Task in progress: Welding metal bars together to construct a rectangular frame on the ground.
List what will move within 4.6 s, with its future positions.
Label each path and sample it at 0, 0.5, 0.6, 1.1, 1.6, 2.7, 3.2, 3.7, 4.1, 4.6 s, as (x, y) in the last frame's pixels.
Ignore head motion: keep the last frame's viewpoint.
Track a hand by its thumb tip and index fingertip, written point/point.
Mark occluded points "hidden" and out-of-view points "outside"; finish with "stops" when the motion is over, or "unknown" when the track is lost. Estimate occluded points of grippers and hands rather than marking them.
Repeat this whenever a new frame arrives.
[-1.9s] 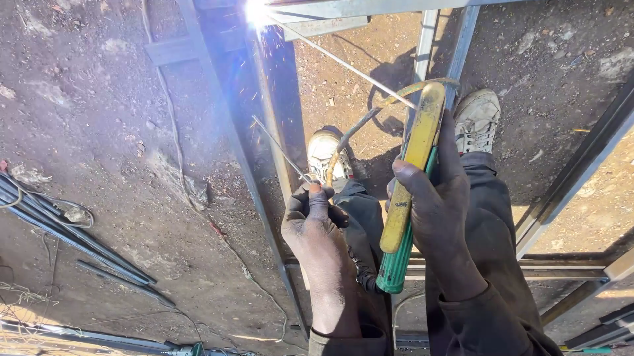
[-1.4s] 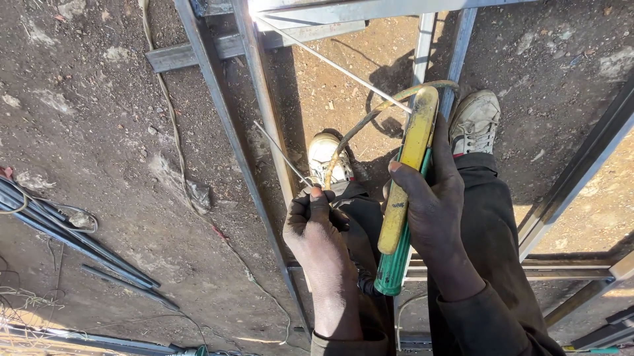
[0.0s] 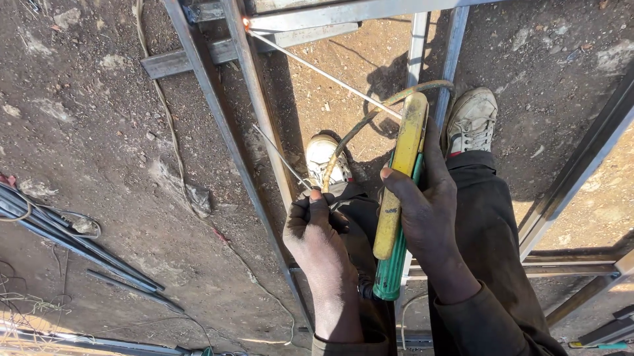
right hand: (386, 171)/(425, 118) (396, 169)/(434, 117) (392, 168)/(429, 117) (389, 168)/(422, 112) (388, 168)/(425, 115) (381, 163)/(420, 108) (380, 162)/(421, 104) (384, 164)/(422, 110) (381, 166)/(420, 116) (389, 161)/(413, 116)

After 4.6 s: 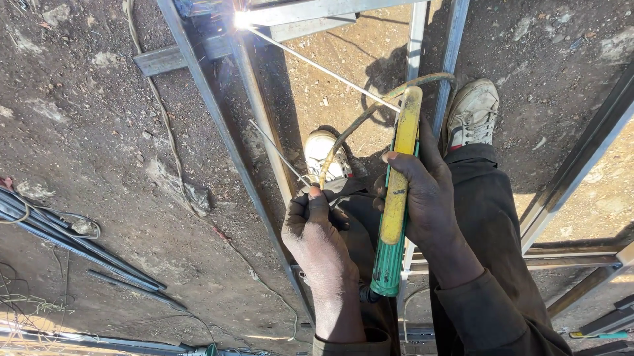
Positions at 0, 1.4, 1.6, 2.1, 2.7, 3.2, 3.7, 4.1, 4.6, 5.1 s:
yellow and green electrode holder: (399, 184) (397, 184) (396, 184) (394, 180) (393, 175) (397, 178) (391, 183) (386, 182) stops
thin metal filler rod: (278, 152) (276, 155) (276, 154) (275, 154) (282, 152) (257, 66) (256, 65) (256, 68) (256, 67) (256, 72)
left hand: (312, 190)/(326, 197) (310, 192)/(324, 198) (310, 191)/(324, 197) (309, 191)/(325, 205) (306, 185)/(313, 186) (270, 107)/(276, 107) stops
right hand: (390, 158)/(414, 111) (385, 162)/(417, 111) (387, 161)/(422, 111) (383, 157)/(418, 102) (380, 156)/(415, 99) (383, 159)/(423, 107) (375, 165)/(415, 113) (367, 167)/(414, 112) stops

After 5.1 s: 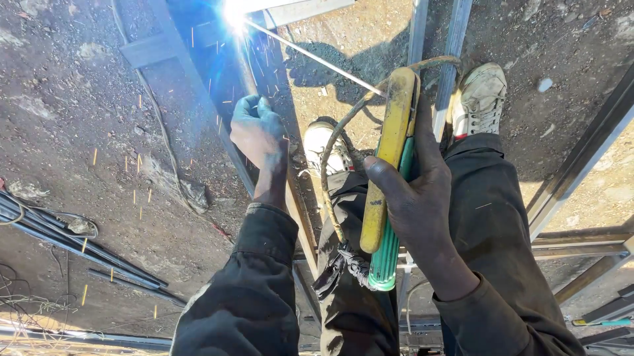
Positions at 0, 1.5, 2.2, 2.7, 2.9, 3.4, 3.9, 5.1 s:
yellow and green electrode holder: (389, 174) (386, 166) (384, 163) (383, 164) (384, 166) (385, 170) (392, 163) (385, 159)
thin metal filler rod: (249, 61) (247, 169) (242, 161) (245, 160) (246, 159) (249, 158) (255, 54) (246, 43)
left hand: (260, 101)/(265, 99) (291, 196)/(299, 196) (285, 188)/(296, 189) (287, 187)/(299, 192) (288, 187)/(299, 190) (290, 187)/(302, 191) (272, 104)/(274, 100) (261, 85)/(262, 83)
right hand: (370, 157)/(416, 94) (370, 153)/(416, 91) (368, 148)/(415, 86) (366, 149)/(416, 87) (368, 151)/(417, 88) (365, 157)/(414, 91) (370, 145)/(426, 82) (363, 143)/(417, 79)

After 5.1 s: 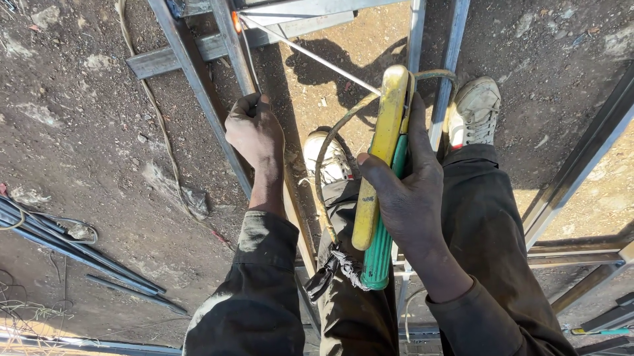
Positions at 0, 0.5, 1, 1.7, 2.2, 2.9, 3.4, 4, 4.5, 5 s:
thin metal filler rod: (250, 57) (249, 60) (248, 58) (234, 73) (259, 123) (263, 174) (241, 157) stops
left hand: (263, 97)/(264, 95) (260, 98)/(261, 96) (259, 98)/(262, 94) (251, 115)/(263, 111) (281, 164)/(289, 160) (299, 200)/(310, 206) (288, 189)/(289, 181) (282, 185)/(292, 184) (283, 184)/(299, 198) (284, 186)/(294, 185)

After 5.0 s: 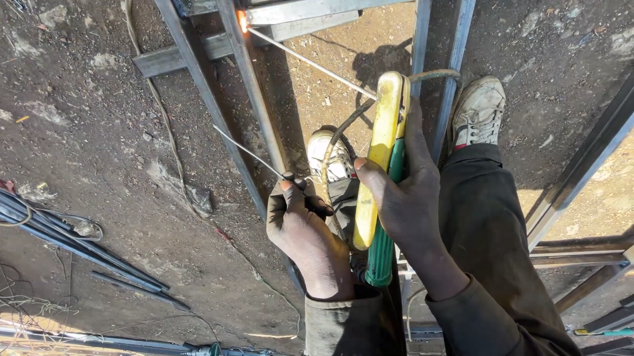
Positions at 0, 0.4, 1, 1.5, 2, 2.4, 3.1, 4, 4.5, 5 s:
yellow and green electrode holder: (379, 173) (378, 173) (385, 168) (465, 188) outside outside outside outside outside outside
thin metal filler rod: (249, 152) (251, 152) (251, 149) (248, 114) (588, 85) outside outside outside outside outside
left hand: (289, 184)/(299, 183) (291, 183)/(299, 184) (286, 180)/(295, 179) (296, 163)/(295, 152) (545, 145)/(551, 144) outside outside outside outside outside
right hand: (358, 161)/(408, 99) (356, 160)/(407, 98) (370, 159)/(418, 92) (438, 190)/(498, 113) outside outside outside outside outside outside

